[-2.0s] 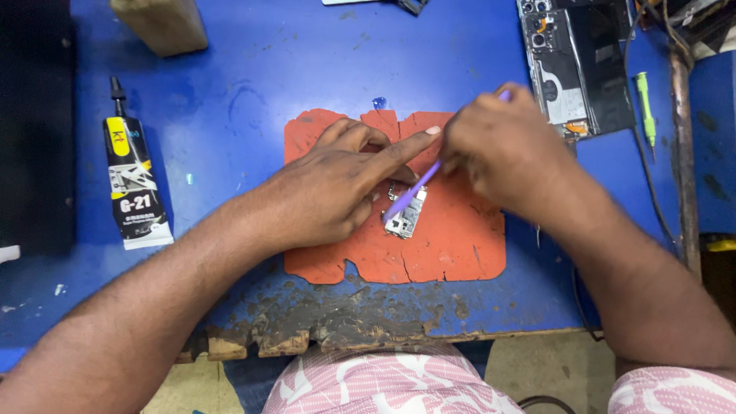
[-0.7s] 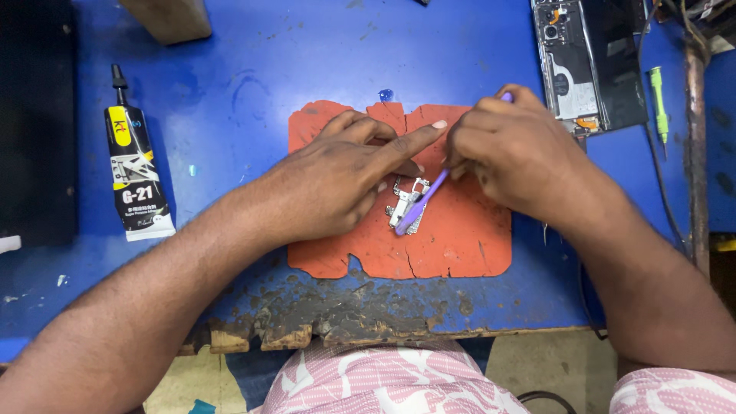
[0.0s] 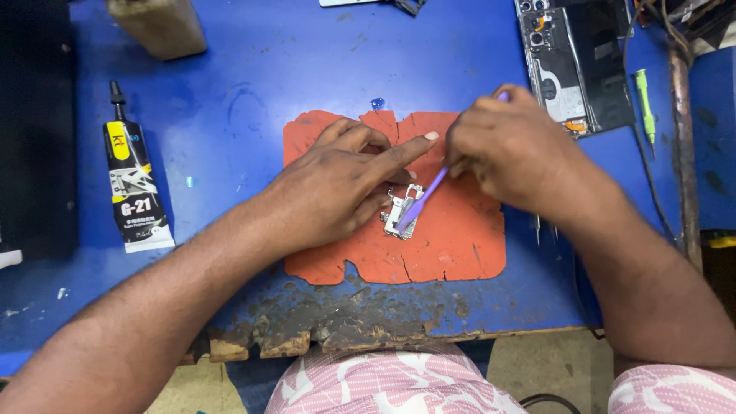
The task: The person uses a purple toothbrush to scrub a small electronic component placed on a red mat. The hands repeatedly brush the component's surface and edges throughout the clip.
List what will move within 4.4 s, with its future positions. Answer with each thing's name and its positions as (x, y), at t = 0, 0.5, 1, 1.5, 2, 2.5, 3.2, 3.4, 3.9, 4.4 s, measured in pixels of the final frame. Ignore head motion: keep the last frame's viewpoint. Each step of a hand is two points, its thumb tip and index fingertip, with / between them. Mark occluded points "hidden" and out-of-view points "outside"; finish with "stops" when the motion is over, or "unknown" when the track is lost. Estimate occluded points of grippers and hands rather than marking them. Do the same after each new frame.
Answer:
purple toothbrush: (442, 174) (458, 151) (447, 168) (452, 158) (449, 164) (432, 175) (449, 167) (460, 158) (452, 153) (429, 185)
left hand: (383, 194)/(433, 132) (379, 190)/(429, 134) (369, 196)/(429, 136) (373, 194)/(429, 140) (373, 195)/(429, 139) (367, 187)/(425, 119) (367, 188)/(425, 121) (365, 189)/(424, 122) (374, 189)/(403, 174) (369, 196)/(397, 184)
right hand: (475, 153)/(466, 158) (479, 143)/(475, 146) (480, 148)/(471, 154) (476, 147)/(466, 151) (477, 153)/(471, 156) (462, 158)/(457, 159) (468, 168)/(471, 147) (468, 162)/(472, 135) (449, 111)/(451, 99) (424, 138)/(454, 137)

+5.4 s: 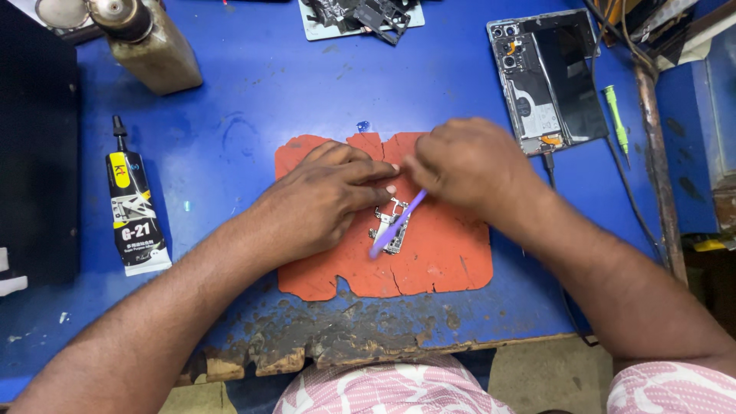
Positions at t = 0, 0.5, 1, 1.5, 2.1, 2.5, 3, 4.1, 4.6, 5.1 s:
purple toothbrush: (419, 198) (419, 196) (426, 188) (416, 204) (419, 202) (419, 204) (421, 198) (420, 198) (424, 194) (436, 182)
right hand: (413, 162)/(438, 159) (414, 163)/(437, 160) (414, 161)/(436, 161) (414, 164)/(436, 164) (418, 162)/(438, 160) (415, 167)/(439, 165) (418, 162)/(440, 159) (417, 159)/(442, 160) (421, 152)/(447, 153) (424, 150)/(448, 149)

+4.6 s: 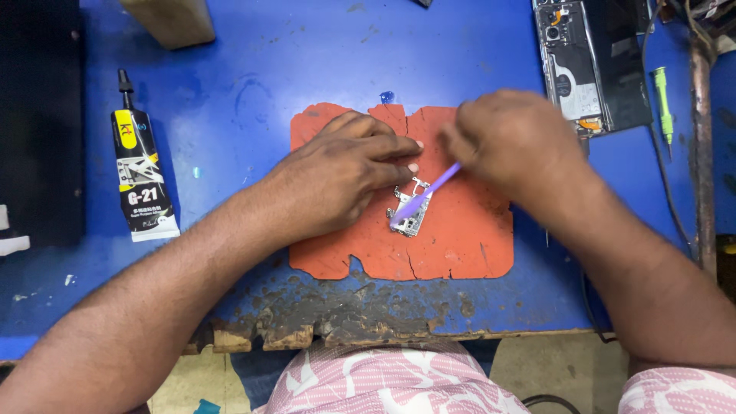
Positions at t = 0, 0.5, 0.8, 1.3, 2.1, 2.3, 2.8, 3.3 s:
purple toothbrush: (447, 174) (461, 161) (454, 169) (460, 161) (452, 177) (459, 165) (458, 160) (454, 160)
right hand: (447, 127)/(476, 129) (451, 125)/(478, 125) (455, 128)/(481, 129) (461, 119)/(487, 119) (450, 135)/(477, 134) (450, 122)/(480, 122) (452, 124)/(480, 124) (451, 118)/(477, 120)

